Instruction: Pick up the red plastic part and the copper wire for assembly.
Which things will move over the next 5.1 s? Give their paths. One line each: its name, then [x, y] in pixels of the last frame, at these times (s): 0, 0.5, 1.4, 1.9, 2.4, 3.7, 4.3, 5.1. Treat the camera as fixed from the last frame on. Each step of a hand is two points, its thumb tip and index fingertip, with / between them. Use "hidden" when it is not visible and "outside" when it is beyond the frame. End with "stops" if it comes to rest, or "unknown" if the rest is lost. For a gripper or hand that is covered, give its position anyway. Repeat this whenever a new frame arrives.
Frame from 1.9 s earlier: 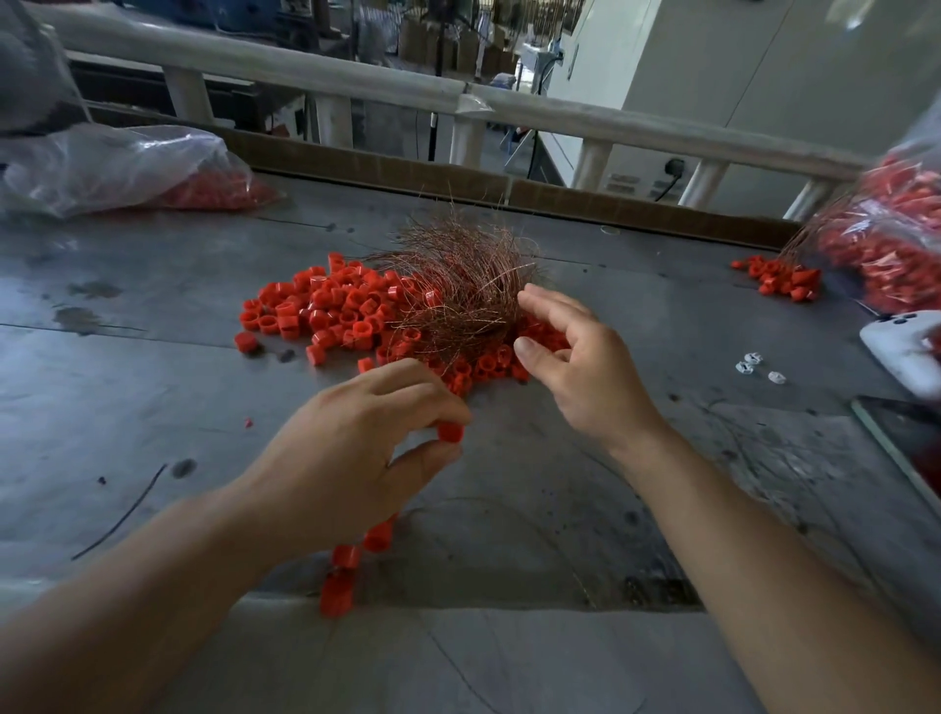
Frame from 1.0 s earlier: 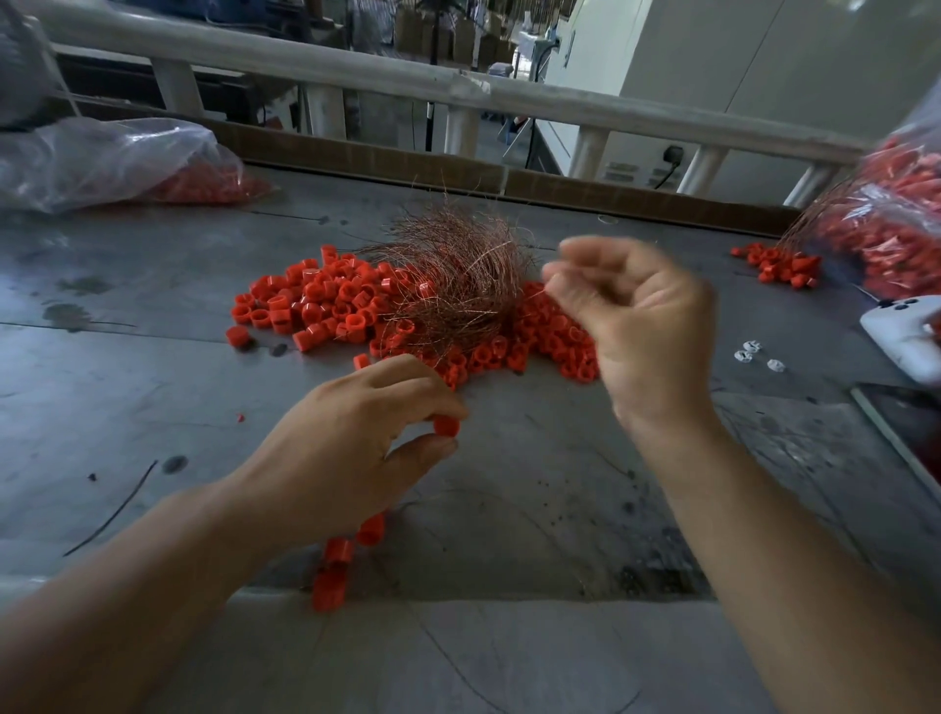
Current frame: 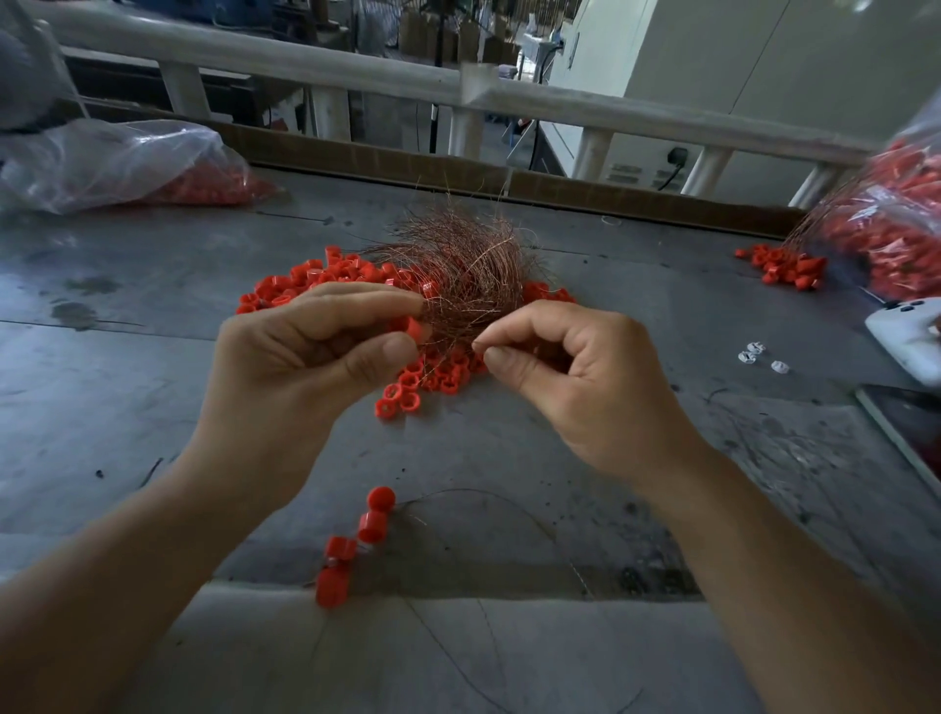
red plastic cap: [416, 330] [431, 361] [438, 372] [441, 372] [451, 361] [446, 361] [443, 366] [448, 380]
thin copper wire: [473, 349] [501, 325] [464, 369] [463, 377] [472, 366] [478, 373] [476, 390] [521, 460]
left hand: [417, 355]/[430, 298] [441, 401]/[458, 335] [448, 411]/[461, 354] [449, 409]/[467, 359] [427, 389]/[462, 339] [419, 394]/[462, 342] [423, 391]/[458, 352] [428, 401]/[462, 371]
right hand: [477, 350]/[461, 344] [504, 317]/[508, 317] [462, 370]/[460, 377] [454, 386]/[451, 392] [464, 373]/[461, 376] [477, 378]/[490, 357] [445, 400]/[490, 372] [572, 333]/[564, 324]

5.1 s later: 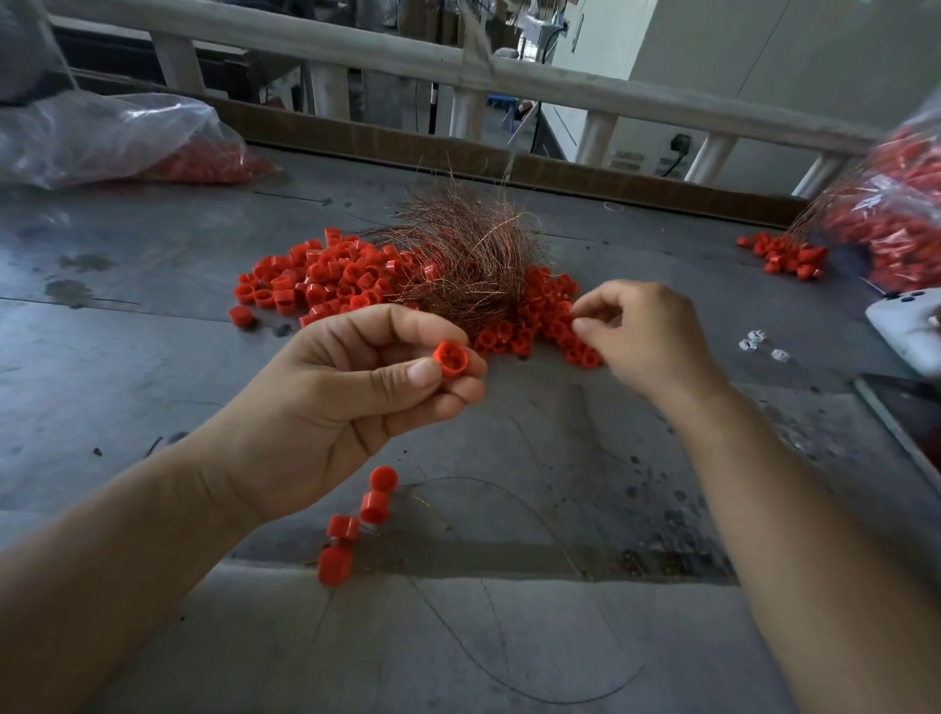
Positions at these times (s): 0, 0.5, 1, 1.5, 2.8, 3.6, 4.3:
red plastic cap: [451, 358] [452, 358] [451, 363] [447, 358] [441, 374] [441, 381] [454, 396]
small red plastic insert: hidden hidden [510, 326] [486, 344] [452, 371] [451, 379] hidden
thin copper wire: [525, 439] [523, 438] [514, 443] [509, 447] [494, 466] [491, 473] [528, 512]
left hand: [431, 378]/[465, 349] [438, 383]/[466, 350] [440, 391]/[470, 361] [435, 385]/[471, 359] [443, 397]/[476, 356] [439, 399]/[473, 365] [484, 419]/[483, 294]
right hand: [573, 317]/[565, 308] [577, 350]/[576, 342] [517, 362]/[516, 336] [494, 368]/[469, 326] [441, 387]/[438, 350] [430, 406]/[436, 366] [436, 411]/[430, 406]

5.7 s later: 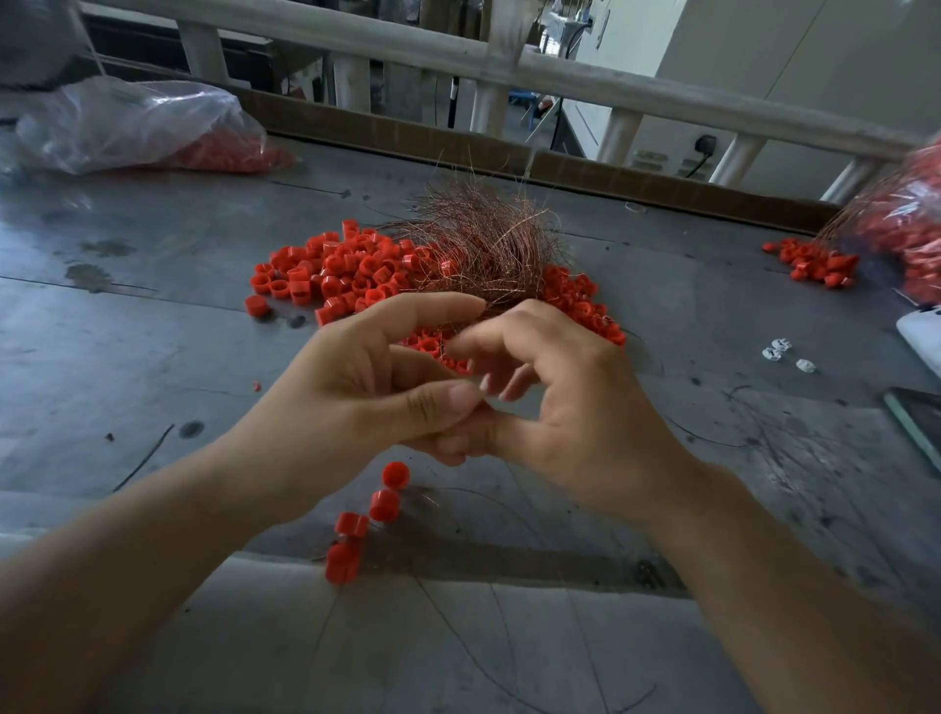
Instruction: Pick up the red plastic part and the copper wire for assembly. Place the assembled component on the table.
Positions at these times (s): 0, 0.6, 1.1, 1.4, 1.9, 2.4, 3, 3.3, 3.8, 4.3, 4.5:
red plastic cap: hidden [424, 353] [399, 466] [426, 486] stops
red plastic cap: hidden hidden hidden hidden [388, 344] [440, 382] [443, 386] [446, 388] [448, 391] stops
thin copper wire: [551, 523] [553, 500] [547, 524] stops
thin copper wire: hidden hidden hidden hidden hidden hidden hidden [519, 305] [526, 309] [465, 353] [471, 362]
left hand: [487, 397]/[503, 309] [438, 387]/[466, 298] [301, 287]/[313, 265] [317, 320]/[317, 281] [414, 380]/[408, 341] [441, 403]/[473, 362] [444, 410]/[479, 368] [445, 413]/[478, 373] [446, 419]/[474, 384] [468, 435]/[495, 345] [462, 392]/[480, 370]
right hand: [425, 428]/[439, 361] [473, 367]/[466, 366] [443, 456]/[441, 459] [456, 446]/[461, 444] [490, 393]/[496, 400] [488, 373]/[493, 295] [500, 345]/[500, 288] [537, 315]/[537, 306] [547, 305]/[532, 300] [484, 336]/[466, 321] [480, 347]/[479, 337]

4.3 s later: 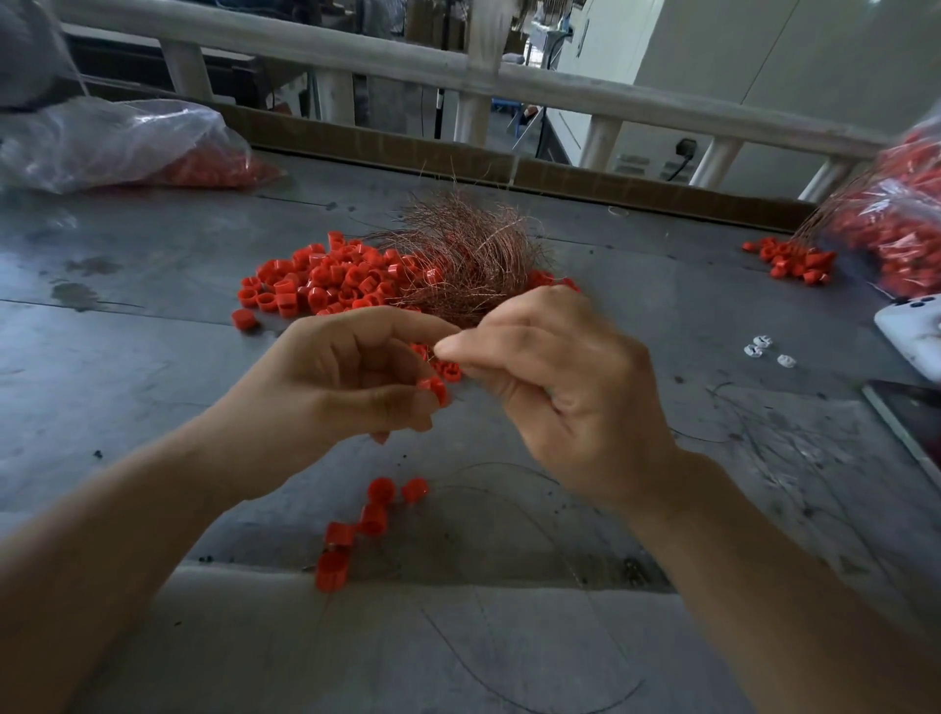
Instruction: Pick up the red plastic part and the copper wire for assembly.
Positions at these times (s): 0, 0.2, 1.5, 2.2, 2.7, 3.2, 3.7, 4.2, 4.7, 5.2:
red plastic cap: [434, 392] [436, 393] [431, 358] [429, 351] [440, 350] stops
thin copper wire: [448, 358] [455, 367] [460, 347] [457, 352] [466, 351] [467, 356] [474, 377] [472, 351] [475, 357] [482, 385]
left hand: [452, 438]/[477, 349] [442, 395]/[463, 374] [437, 407]/[452, 349] [443, 397]/[444, 345] [425, 378]/[452, 340] [419, 378]/[457, 323] [428, 389]/[464, 356] [426, 388]/[468, 342] [422, 382]/[464, 336] [426, 381]/[464, 344]
right hand: [466, 341]/[449, 327] [463, 352]/[462, 342] [475, 335]/[479, 344] [463, 349]/[467, 365] [471, 340]/[474, 356] [471, 351]/[457, 362] [440, 385]/[448, 388] [453, 359]/[473, 372] [463, 353]/[484, 369] [453, 373]/[467, 385]

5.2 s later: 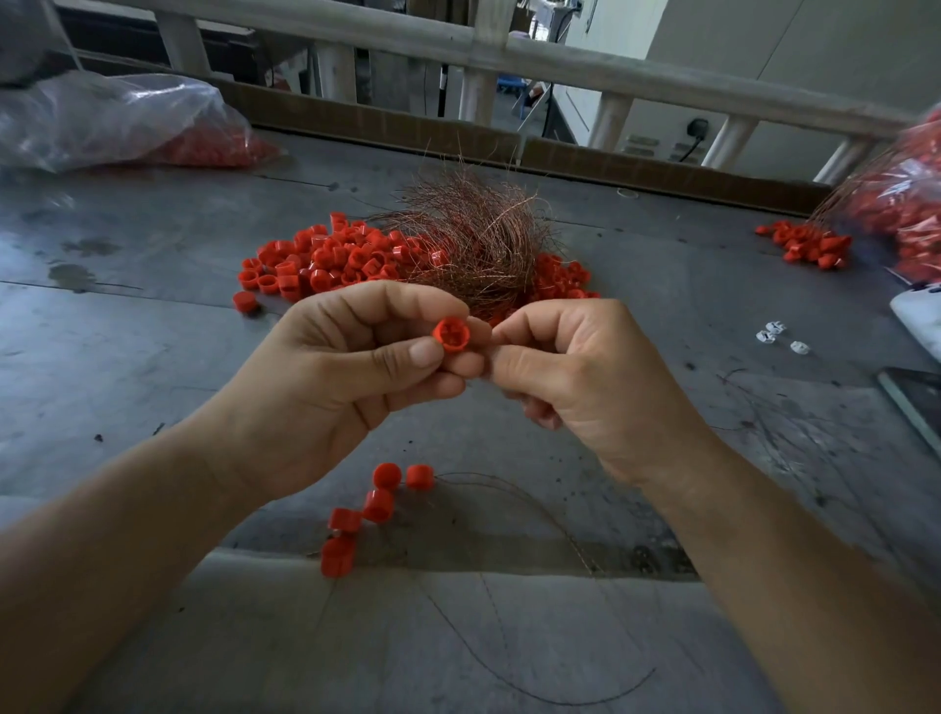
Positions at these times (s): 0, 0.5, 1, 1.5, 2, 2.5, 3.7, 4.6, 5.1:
red plastic cap: [451, 334] [450, 338] [456, 344] [455, 356] [450, 346] [450, 357] [454, 374] [456, 382] [454, 389]
small red plastic insert: hidden hidden hidden [537, 325] [480, 336] [462, 357] [461, 372] hidden hidden
thin copper wire: [493, 368] [564, 468] [568, 471] [537, 450] [526, 451] [518, 458] [514, 478] [509, 478] [515, 487]
left hand: [435, 363]/[475, 325] [432, 370]/[469, 330] [437, 371]/[474, 335] [443, 380]/[479, 349] [441, 372]/[481, 333] [450, 383]/[483, 353] [448, 400]/[492, 360] [485, 423]/[489, 302] [486, 409]/[505, 291]
right hand: [461, 357]/[476, 369] [598, 313]/[595, 313] [576, 344]/[582, 335] [505, 353]/[519, 314] [478, 366]/[470, 322] [445, 386]/[445, 342] [441, 390]/[446, 354] [431, 383]/[434, 387] [432, 401]/[441, 400]

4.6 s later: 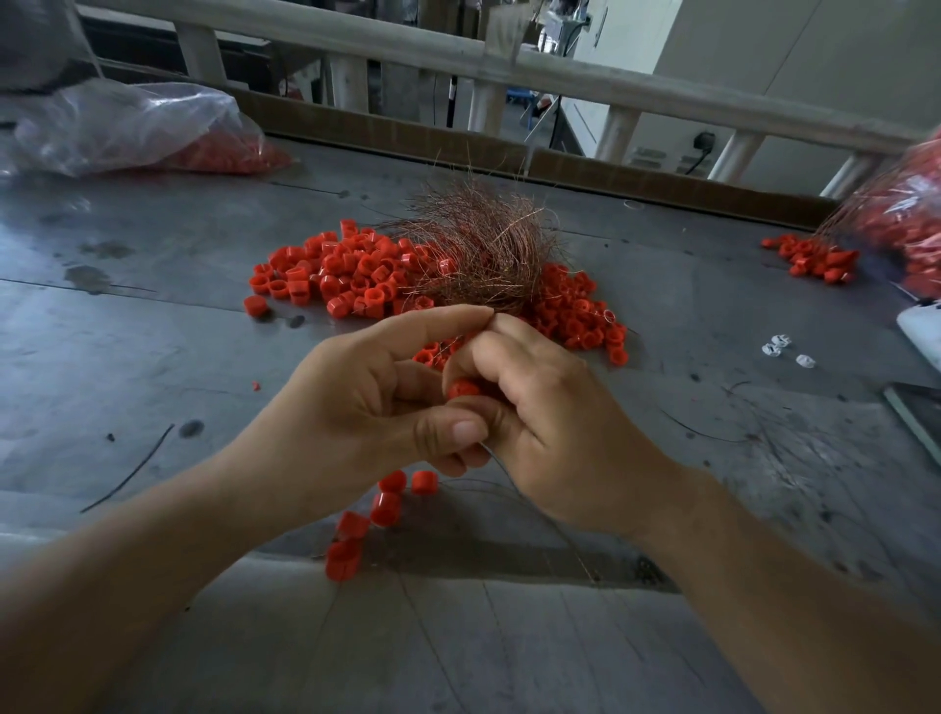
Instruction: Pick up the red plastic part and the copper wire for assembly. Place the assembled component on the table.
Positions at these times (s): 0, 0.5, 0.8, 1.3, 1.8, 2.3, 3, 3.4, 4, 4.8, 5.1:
red plastic cap: [465, 390] [462, 396] [444, 399] [422, 403] [403, 470] stops
red plastic cap: [256, 306] [256, 306] [256, 306] [258, 310] [259, 312] [260, 313] [431, 369] [429, 370] [431, 374] hidden hidden
thin copper wire: [515, 486] [521, 494] [525, 463] [511, 419] [531, 455] stops
thin copper wire: hidden hidden hidden hidden hidden hidden hidden hidden [509, 326] [482, 330] [465, 337]
left hand: [493, 430]/[498, 312] [494, 416]/[513, 301] [439, 347]/[470, 301] [392, 338]/[419, 335] [260, 279]/[277, 260] [270, 315]/[265, 300] [457, 383]/[452, 367] [461, 385]/[455, 371] [462, 392]/[462, 377] [431, 327]/[434, 284] [436, 344]/[441, 338]
right hand: [438, 390]/[441, 394] [440, 408]/[448, 407] [436, 400]/[443, 348] [464, 398]/[467, 403] [432, 439]/[460, 443] [468, 394]/[488, 406] [485, 365]/[487, 305] [509, 326]/[511, 301] [516, 329]/[512, 312] [503, 324]/[491, 311] [503, 323]/[491, 312]

